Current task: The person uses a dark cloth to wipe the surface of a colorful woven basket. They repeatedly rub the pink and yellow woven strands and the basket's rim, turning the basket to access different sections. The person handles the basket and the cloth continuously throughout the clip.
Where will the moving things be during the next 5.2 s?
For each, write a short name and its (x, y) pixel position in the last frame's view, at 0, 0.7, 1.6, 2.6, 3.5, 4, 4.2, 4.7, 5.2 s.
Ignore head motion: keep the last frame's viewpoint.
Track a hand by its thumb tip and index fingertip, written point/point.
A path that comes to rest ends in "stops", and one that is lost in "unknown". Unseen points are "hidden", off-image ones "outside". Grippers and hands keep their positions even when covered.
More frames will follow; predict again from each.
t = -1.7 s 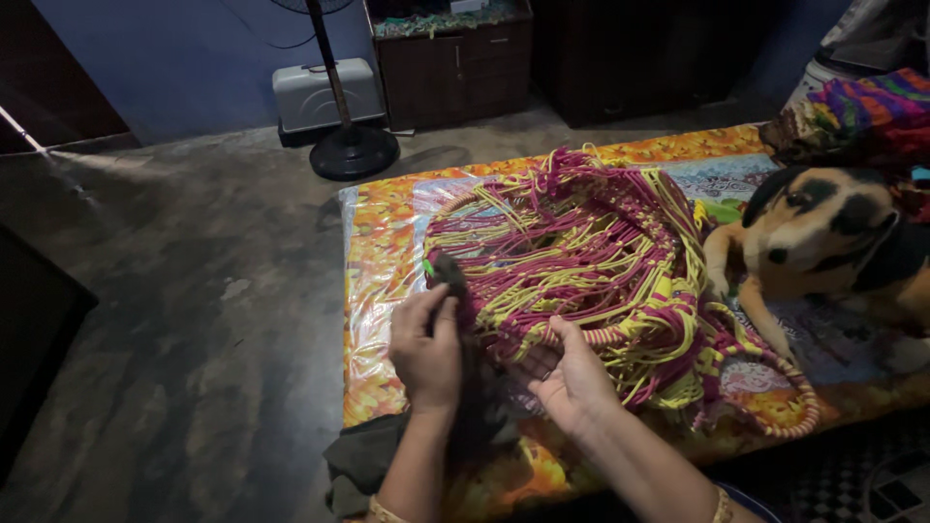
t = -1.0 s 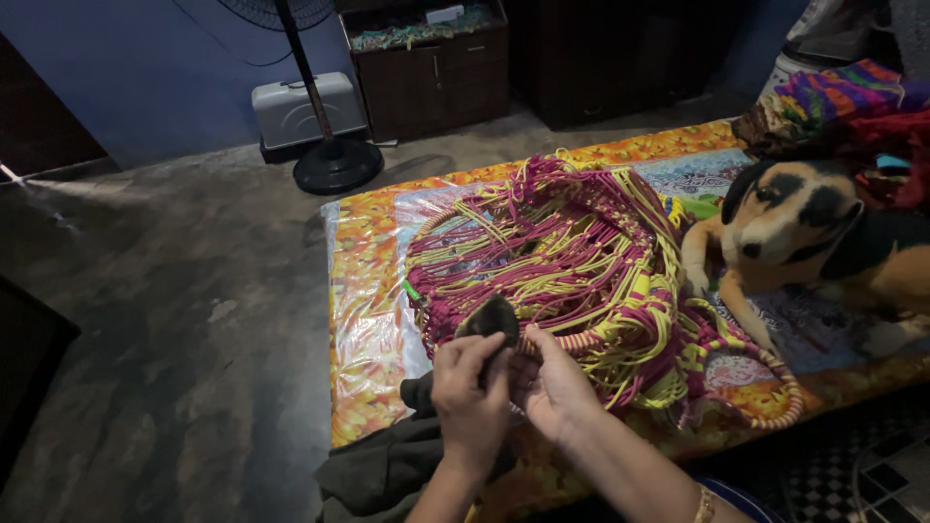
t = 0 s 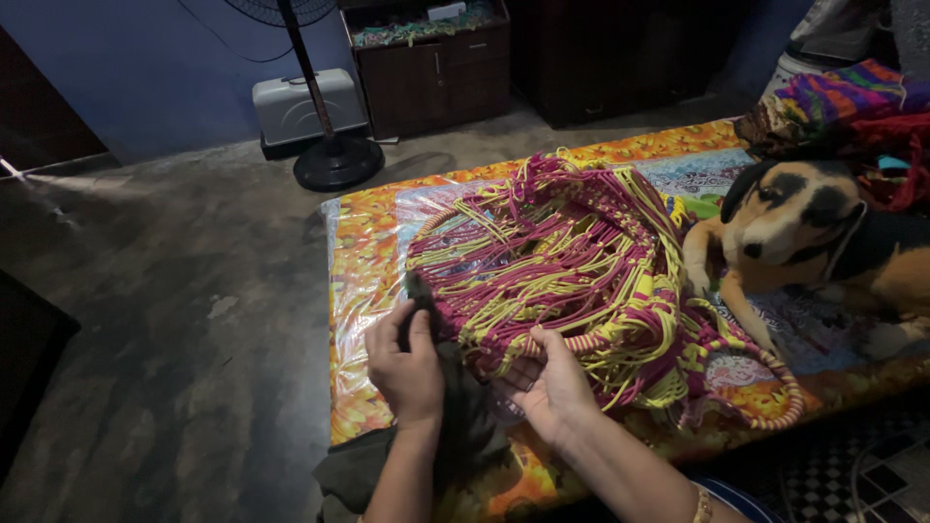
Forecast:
dark cloth: (459, 414) (411, 438) (465, 420) (470, 422) (402, 443) (402, 444) (407, 442) (470, 432) (416, 446)
left hand: (420, 315)/(408, 306) (496, 341)/(484, 328) (433, 315)/(420, 309) (442, 318)/(429, 309) (482, 335)/(470, 324) (467, 333)/(452, 325) (494, 346)/(478, 336) (448, 324)/(434, 319) (515, 359)/(500, 350)

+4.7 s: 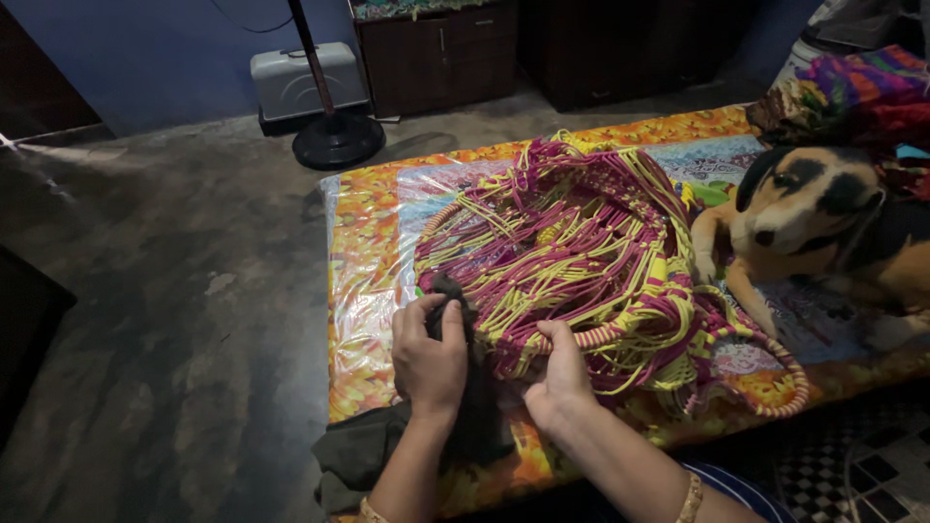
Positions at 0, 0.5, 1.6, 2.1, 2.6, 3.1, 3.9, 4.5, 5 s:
dark cloth: (472, 414) (418, 427) (461, 399) (411, 421) (403, 432) (404, 425) (400, 426) (398, 426) (381, 434)
left hand: (452, 304)/(438, 299) (520, 342)/(505, 332) (428, 296)/(410, 291) (509, 341)/(497, 330) (500, 362)/(493, 359) (484, 333)/(469, 321) (498, 332)/(488, 324) (490, 327)/(477, 316) (473, 336)/(465, 333)
right hand: (543, 322)/(521, 321) (542, 322)/(519, 327) (546, 320)/(524, 317) (550, 311)/(533, 323) (567, 295)/(545, 298) (559, 286)/(542, 292) (544, 298)/(531, 307) (550, 296)/(536, 301) (553, 298)/(537, 299)

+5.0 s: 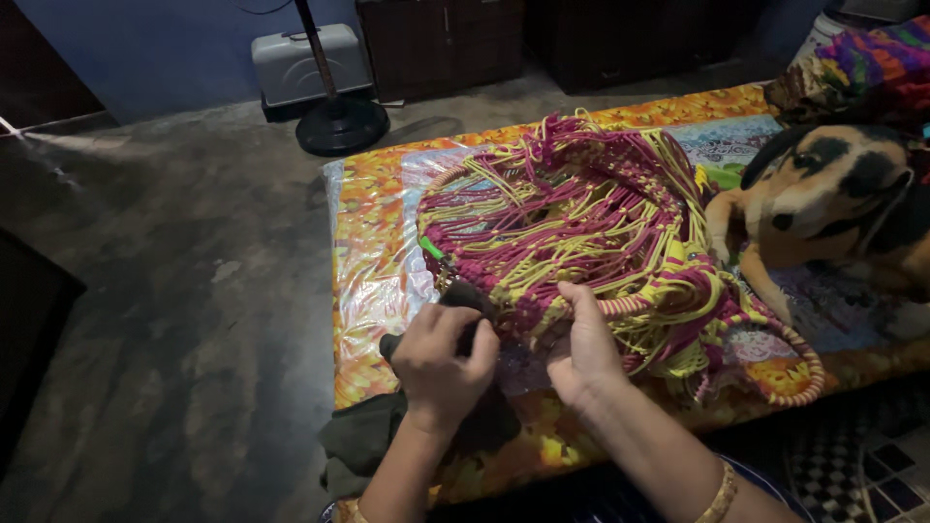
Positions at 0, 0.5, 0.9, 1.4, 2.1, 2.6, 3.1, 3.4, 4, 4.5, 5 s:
pink and yellow woven basket: (570, 241) (570, 240) (570, 240) (574, 241) (575, 247) (580, 249) (576, 250) (554, 244) (549, 249) (536, 249) (531, 220)
dark cloth: (389, 418) (463, 399) (407, 398) (475, 425) (396, 416) (386, 421) (459, 389) (464, 389) (469, 396) (470, 397) (479, 397)
left hand: (483, 321)/(475, 317) (446, 295)/(433, 291) (540, 340)/(536, 326) (493, 336)/(481, 331) (492, 310)/(475, 296) (486, 314)/(474, 300) (433, 285)/(438, 268) (430, 279)/(458, 267) (452, 278)/(461, 301) (445, 281)/(458, 298) (469, 289)/(469, 317)
right hand: (565, 283)/(548, 284) (582, 283)/(562, 272) (574, 285)/(539, 291) (579, 286)/(559, 282) (584, 288)/(557, 278) (609, 297)/(598, 274) (624, 292)/(609, 270) (632, 283)/(601, 259) (647, 248)/(603, 232) (608, 267)/(622, 249) (618, 244)/(622, 217)

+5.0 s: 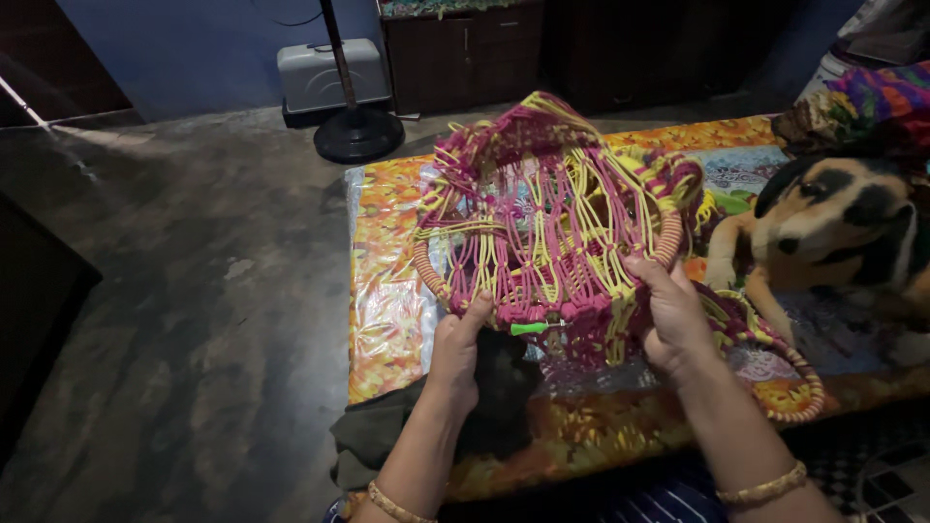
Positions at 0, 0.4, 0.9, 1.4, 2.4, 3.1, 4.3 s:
left hand: (486, 294)/(484, 322) (489, 298)/(505, 304) (488, 299)/(509, 313) (489, 298)/(509, 321) (488, 297)/(511, 314) (489, 295)/(509, 318) (519, 313)/(526, 317)
right hand: (632, 260)/(636, 234) (629, 258)/(626, 235) (627, 255)/(624, 239) (623, 261)/(621, 260) (584, 321)/(584, 305) (569, 330)/(572, 308) (552, 342)/(551, 292)

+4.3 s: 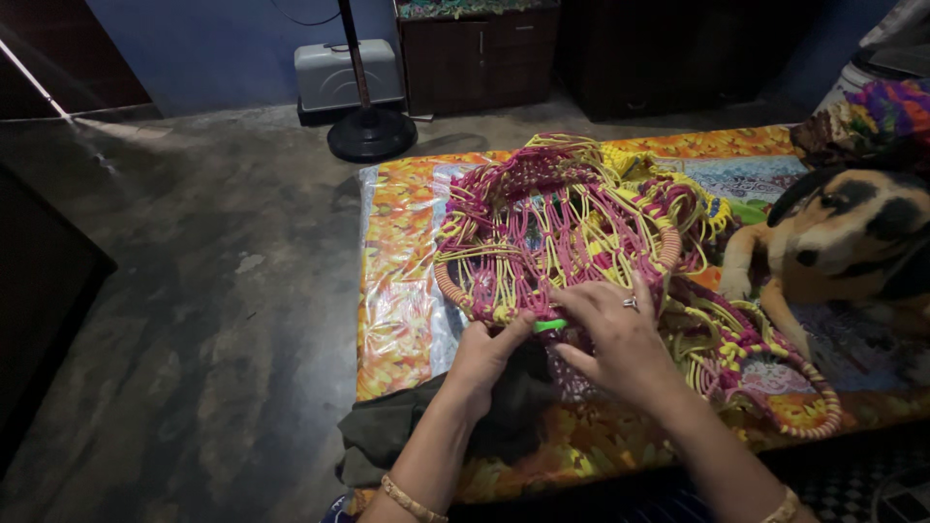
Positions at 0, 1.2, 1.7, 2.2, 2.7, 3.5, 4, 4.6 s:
dark cloth: (506, 407) (425, 395) (486, 380) (498, 383) (427, 394) (484, 385) (430, 394) (476, 385)
left hand: (529, 315)/(535, 320) (522, 312)/(520, 289) (455, 287)/(455, 267) (475, 297)/(470, 282) (527, 302)/(516, 288) (481, 286)/(456, 281) (553, 321)/(533, 306) (458, 278)/(440, 275)
right hand: (561, 346)/(561, 296) (589, 306)/(590, 271) (589, 306)/(588, 276) (592, 308)/(592, 275) (582, 312)/(578, 283) (584, 313)/(582, 284) (579, 319)/(575, 288) (587, 313)/(584, 283)

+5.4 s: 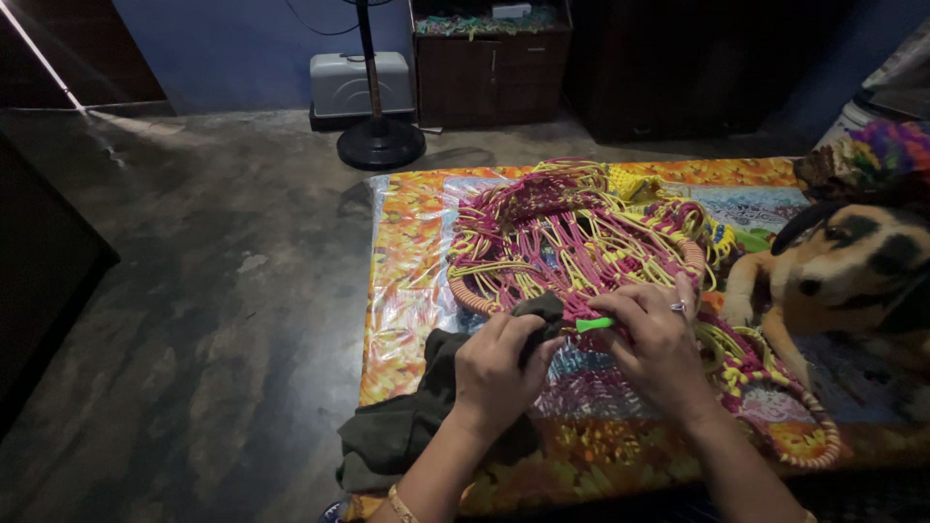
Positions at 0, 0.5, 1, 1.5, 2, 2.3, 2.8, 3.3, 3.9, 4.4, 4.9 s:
pink and yellow woven basket: (578, 259) (581, 258) (638, 251) (721, 212) (710, 215) (660, 235) (614, 270) (604, 290) (600, 299) (604, 292) (608, 289)
dark cloth: (433, 404) (486, 397) (486, 390) (486, 388) (486, 392) (487, 396) (483, 415) (476, 429) (472, 430) (475, 427) (482, 421)
left hand: (557, 338)/(537, 322) (473, 290)/(455, 287) (464, 288)/(447, 288) (463, 288)/(447, 289) (464, 290)/(448, 291) (487, 301)/(472, 283) (528, 344)/(533, 331) (536, 391)/(543, 381) (532, 392)/(540, 382) (532, 381)/(537, 373) (528, 356)/(533, 345)
right hand: (595, 333)/(594, 303) (601, 325)/(603, 295) (730, 280)/(738, 277) (845, 289)/(831, 281) (821, 280)/(792, 258) (772, 278)/(743, 266) (715, 294)/(695, 285) (687, 303)/(670, 294) (689, 298)/(707, 282) (582, 351)/(582, 333) (581, 353)/(585, 330)

